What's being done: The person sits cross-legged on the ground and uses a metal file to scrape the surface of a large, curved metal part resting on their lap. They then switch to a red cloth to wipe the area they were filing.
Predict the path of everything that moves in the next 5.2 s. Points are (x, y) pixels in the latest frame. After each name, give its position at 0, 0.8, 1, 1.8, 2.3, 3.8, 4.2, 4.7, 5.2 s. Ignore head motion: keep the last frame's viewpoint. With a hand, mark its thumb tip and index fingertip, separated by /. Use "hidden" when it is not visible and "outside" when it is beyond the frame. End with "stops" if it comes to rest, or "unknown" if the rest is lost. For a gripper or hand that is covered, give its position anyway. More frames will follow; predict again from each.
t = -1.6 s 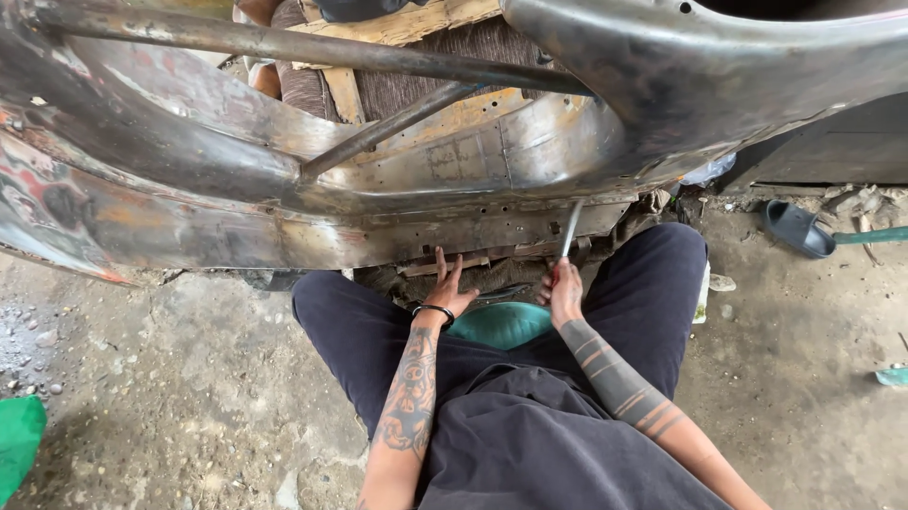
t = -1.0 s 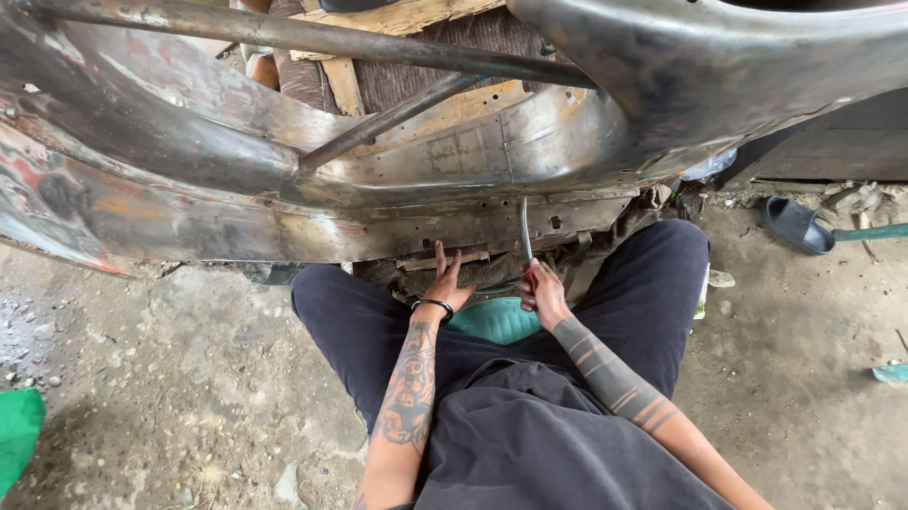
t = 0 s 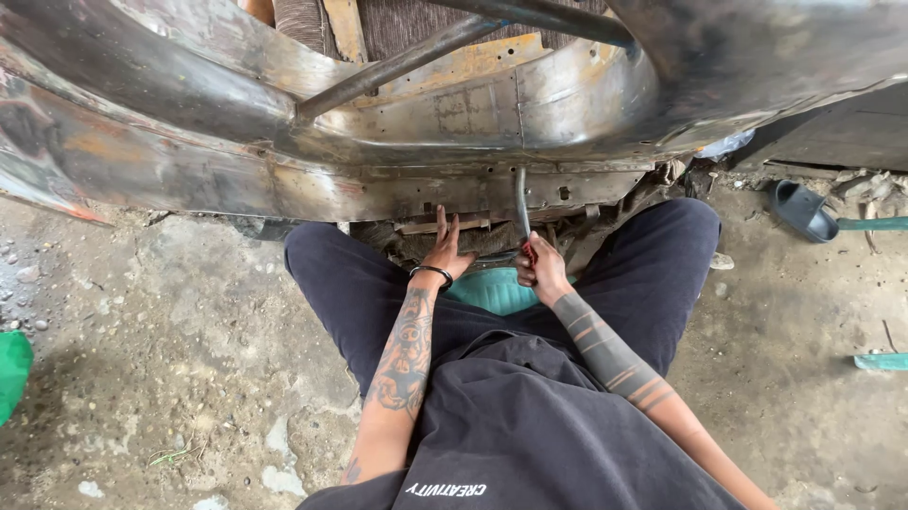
wire brush with red handle: (525, 229) (463, 200) (480, 188) (553, 190) (823, 215) (561, 175) (734, 201) (552, 179) (673, 189)
right hand: (533, 231)/(520, 243) (469, 210)/(476, 205) (480, 197)/(492, 181) (567, 203)/(566, 188) (815, 215)/(810, 235) (568, 177)/(551, 168) (730, 207)/(719, 191) (557, 186)/(541, 177) (672, 191)/(656, 187)

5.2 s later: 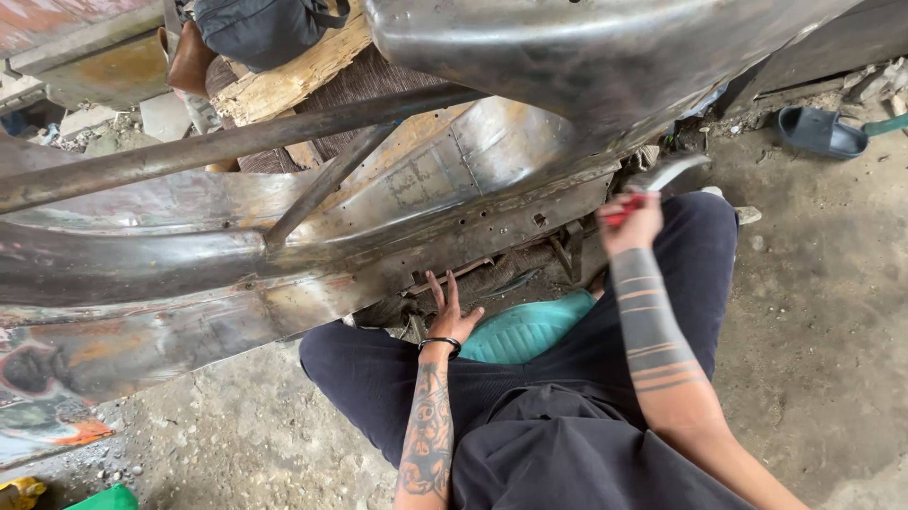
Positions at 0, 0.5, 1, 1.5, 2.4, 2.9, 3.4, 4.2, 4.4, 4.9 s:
wire brush with red handle: (648, 188) (605, 190) (563, 215) (617, 197) (595, 185) (646, 202) (500, 256) (607, 193) (544, 211) (737, 163)
right hand: (650, 190)/(631, 192) (610, 193)/(591, 192) (571, 215)/(550, 216) (620, 197)/(605, 204) (594, 183)/(575, 189) (642, 201)/(624, 203) (509, 268)/(515, 268) (609, 199)/(629, 203) (550, 207)/(564, 205) (730, 172)/(750, 177)

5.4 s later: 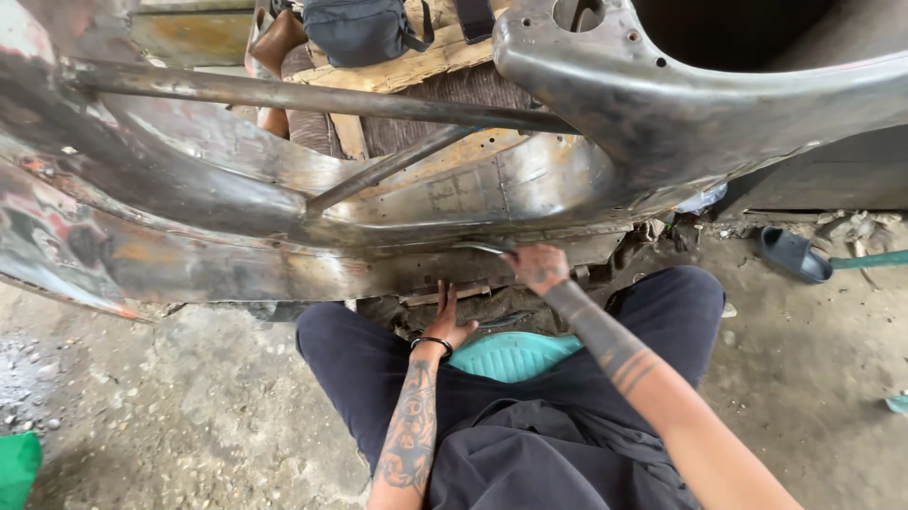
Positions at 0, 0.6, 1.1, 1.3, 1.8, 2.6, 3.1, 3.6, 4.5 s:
wire brush with red handle: (504, 252) (469, 251) (512, 252) (408, 256) (537, 242) (725, 247) (567, 247) (573, 248) (587, 245)
left hand: (478, 325)/(453, 285) (432, 309)/(393, 291) (387, 288)/(346, 306) (381, 283)/(341, 305) (369, 286)/(344, 299) (473, 306)/(442, 274) (474, 311)/(445, 274) stops
right hand: (504, 254)/(519, 267) (465, 253)/(482, 261) (509, 254)/(524, 255) (409, 256)/(428, 259) (537, 242)/(558, 252) (723, 250)/(709, 267) (563, 247)/(549, 246) (572, 245)/(557, 244) (586, 243)/(573, 244)

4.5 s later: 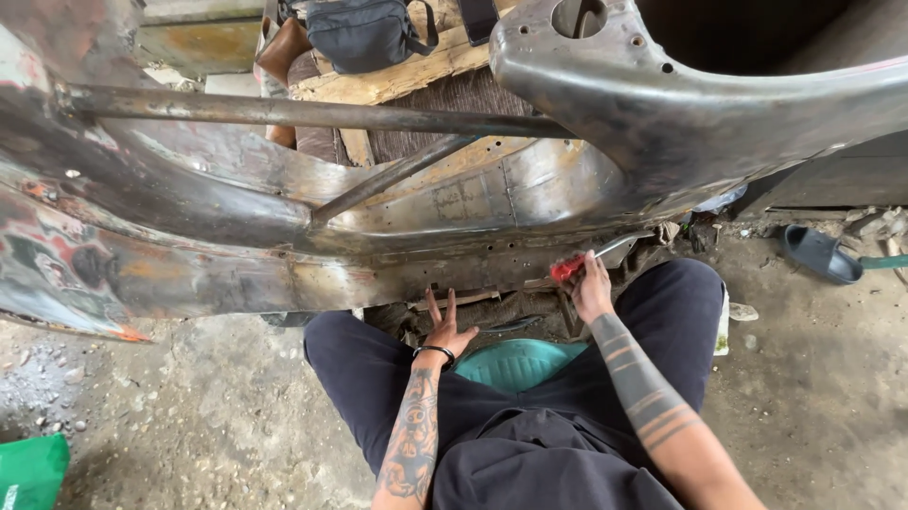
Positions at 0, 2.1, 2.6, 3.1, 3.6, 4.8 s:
wire brush with red handle: (592, 255) (587, 263) (569, 260) (565, 267) (573, 266) (577, 263)
right hand: (590, 253)/(577, 254) (582, 256)/(574, 260) (565, 253)/(561, 254) (561, 260)/(554, 266) (567, 261)/(555, 265) (570, 258)/(561, 263)

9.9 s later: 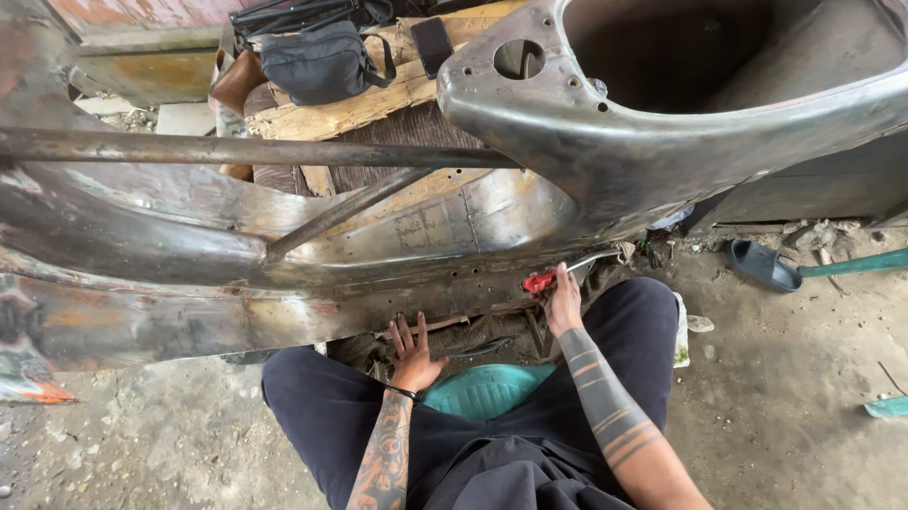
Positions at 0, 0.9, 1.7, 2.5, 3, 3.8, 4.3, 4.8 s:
wire brush with red handle: (566, 271) (559, 273) (543, 286) (565, 271) (556, 278) (551, 281) stops
right hand: (563, 263)/(551, 269) (556, 266)/(545, 271) (539, 280)/(532, 287) (562, 265)/(552, 269) (552, 270)/(546, 278) (548, 278)/(543, 283) (549, 276)/(540, 280) (541, 278)/(536, 286)

